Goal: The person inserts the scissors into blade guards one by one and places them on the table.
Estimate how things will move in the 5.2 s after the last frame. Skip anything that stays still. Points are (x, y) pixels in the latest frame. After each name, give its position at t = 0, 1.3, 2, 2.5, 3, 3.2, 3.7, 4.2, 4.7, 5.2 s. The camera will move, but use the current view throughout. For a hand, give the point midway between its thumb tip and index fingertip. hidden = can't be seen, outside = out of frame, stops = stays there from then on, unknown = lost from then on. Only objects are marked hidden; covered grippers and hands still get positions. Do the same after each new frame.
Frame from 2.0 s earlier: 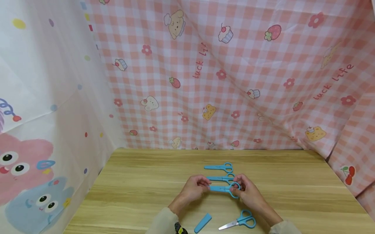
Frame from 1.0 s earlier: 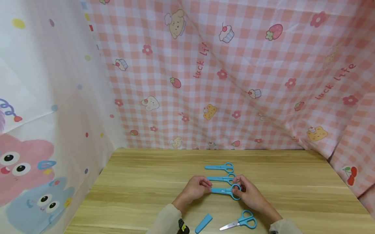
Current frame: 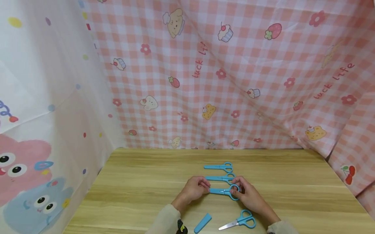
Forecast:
left hand: (208, 186) (208, 185) (208, 185) (208, 185) (205, 183) (204, 182) (200, 186) (201, 196) (205, 203) (206, 209)
right hand: (228, 184) (228, 184) (229, 184) (229, 184) (231, 182) (234, 184) (237, 189) (238, 196) (240, 201) (238, 205)

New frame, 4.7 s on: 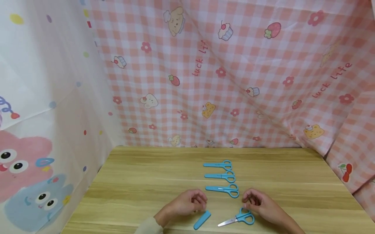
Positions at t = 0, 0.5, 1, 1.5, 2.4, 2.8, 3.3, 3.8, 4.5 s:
left hand: (204, 200) (205, 206) (205, 208) stops
right hand: (239, 199) (237, 202) (237, 205) (237, 206) (237, 206) (238, 206) stops

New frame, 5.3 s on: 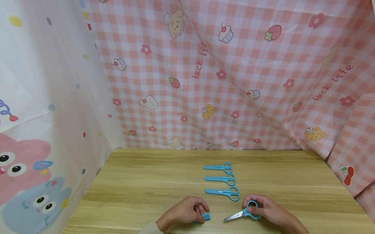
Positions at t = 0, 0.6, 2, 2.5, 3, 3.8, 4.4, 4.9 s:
blue-handled scissors: (244, 213) (246, 207) (246, 201) (247, 197) (246, 194) (243, 191) (240, 191) (239, 190)
blue blade guard: (202, 218) (201, 215) (200, 202) (202, 197) (202, 195) (203, 193) (204, 192) (206, 191)
left hand: (205, 212) (205, 209) (206, 198) (205, 193) (204, 191) (205, 187) (207, 185) (208, 185)
right hand: (242, 204) (244, 199) (244, 193) (245, 191) (244, 188) (242, 187) (239, 185) (238, 185)

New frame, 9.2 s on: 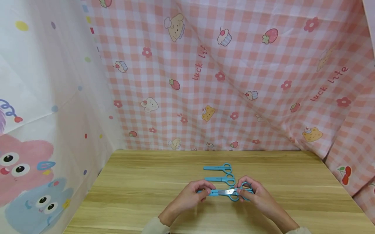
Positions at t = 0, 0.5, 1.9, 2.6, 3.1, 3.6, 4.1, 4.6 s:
right hand: (233, 186) (232, 185) (229, 184) stops

